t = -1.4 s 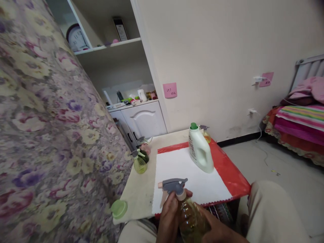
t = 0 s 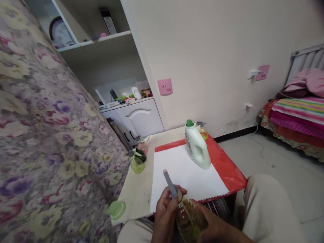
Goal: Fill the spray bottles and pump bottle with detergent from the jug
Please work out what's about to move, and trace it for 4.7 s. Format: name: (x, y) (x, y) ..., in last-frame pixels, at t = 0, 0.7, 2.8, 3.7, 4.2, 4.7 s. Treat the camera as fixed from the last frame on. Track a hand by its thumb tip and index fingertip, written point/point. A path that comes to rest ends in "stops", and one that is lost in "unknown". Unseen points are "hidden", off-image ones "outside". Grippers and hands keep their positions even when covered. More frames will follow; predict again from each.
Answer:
translucent green spray bottle: (189, 219) (190, 207) (178, 174) stops
grey and peach trigger spray head: (171, 185) (142, 166) (157, 169) stops
pale green detergent jug: (197, 146) (197, 146) (197, 146) (195, 146) (195, 138) (211, 153)
left hand: (177, 197)/(180, 190) (146, 173)/(147, 165) (155, 177)/(154, 172) (170, 184)/(170, 179) stops
right hand: outside/(181, 207) (197, 235)/(188, 193) (200, 171)/(202, 160) (195, 147)/(198, 147) (197, 136)/(203, 139) (209, 145)/(213, 142)

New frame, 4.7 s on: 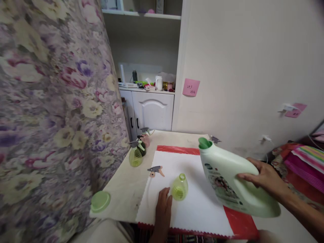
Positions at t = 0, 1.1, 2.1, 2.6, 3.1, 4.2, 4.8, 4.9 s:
pale green detergent jug: (234, 182) (230, 192) (229, 189) (228, 187) (228, 186) stops
left hand: (169, 196)/(171, 190) (184, 181)/(186, 173) (184, 179)/(186, 175) stops
right hand: (237, 173)/(240, 170) (226, 190)/(214, 171) unknown

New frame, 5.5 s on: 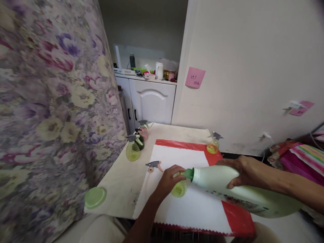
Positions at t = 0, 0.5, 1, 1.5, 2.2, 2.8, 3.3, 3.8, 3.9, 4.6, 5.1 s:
pale green detergent jug: (236, 189) (236, 188) (236, 188) (237, 188) (237, 188) (237, 188) (237, 189) (237, 189) (238, 188) (237, 199) (223, 166)
right hand: (229, 186)/(217, 169) (229, 185)/(217, 168) (230, 186)/(217, 167) (230, 187)/(217, 165) (229, 186)/(216, 166) (229, 186)/(217, 165) (229, 186)/(216, 165) (228, 185)/(217, 165) (229, 186)/(218, 166) (230, 194)/(219, 175) (231, 161)/(232, 151)

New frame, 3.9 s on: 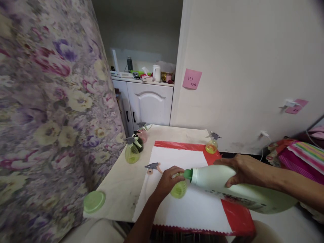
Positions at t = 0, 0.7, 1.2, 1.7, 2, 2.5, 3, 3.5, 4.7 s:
translucent green spray bottle: (178, 188) (179, 187) (180, 186) (178, 185) (179, 186) (179, 186) (179, 186) (178, 185) (192, 192)
grey and peach trigger spray head: (153, 167) (153, 167) (153, 167) (153, 167) (153, 167) (153, 167) (155, 161) (157, 154) (186, 165)
pale green detergent jug: (235, 187) (235, 198) (221, 166) (199, 155) stops
left hand: (184, 178)/(187, 174) (184, 178)/(186, 174) (184, 176)/(186, 168) (182, 183)/(180, 168) (184, 186)/(182, 172) (151, 170)/(149, 169) unknown
right hand: (227, 185)/(215, 166) (228, 194)/(217, 174) (228, 160)/(229, 150) (205, 154)/(211, 149) (205, 162)/(210, 153) (193, 195)/(193, 178) (185, 199)/(183, 177) (181, 200)/(180, 175) (191, 207)/(188, 180)

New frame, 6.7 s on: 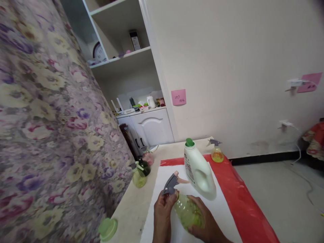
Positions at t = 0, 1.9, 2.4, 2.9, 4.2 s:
translucent green spray bottle: (189, 212) (192, 221) (192, 221) (192, 216) (190, 212)
left hand: (176, 192)/(175, 187) (176, 191)/(179, 186) (178, 191)/(181, 188) (179, 189)/(184, 186) (182, 194)/(184, 188)
right hand: (190, 229)/(187, 198) (195, 216)/(182, 208) (196, 216)/(186, 212) (195, 213)/(184, 203) (200, 230)/(185, 203)

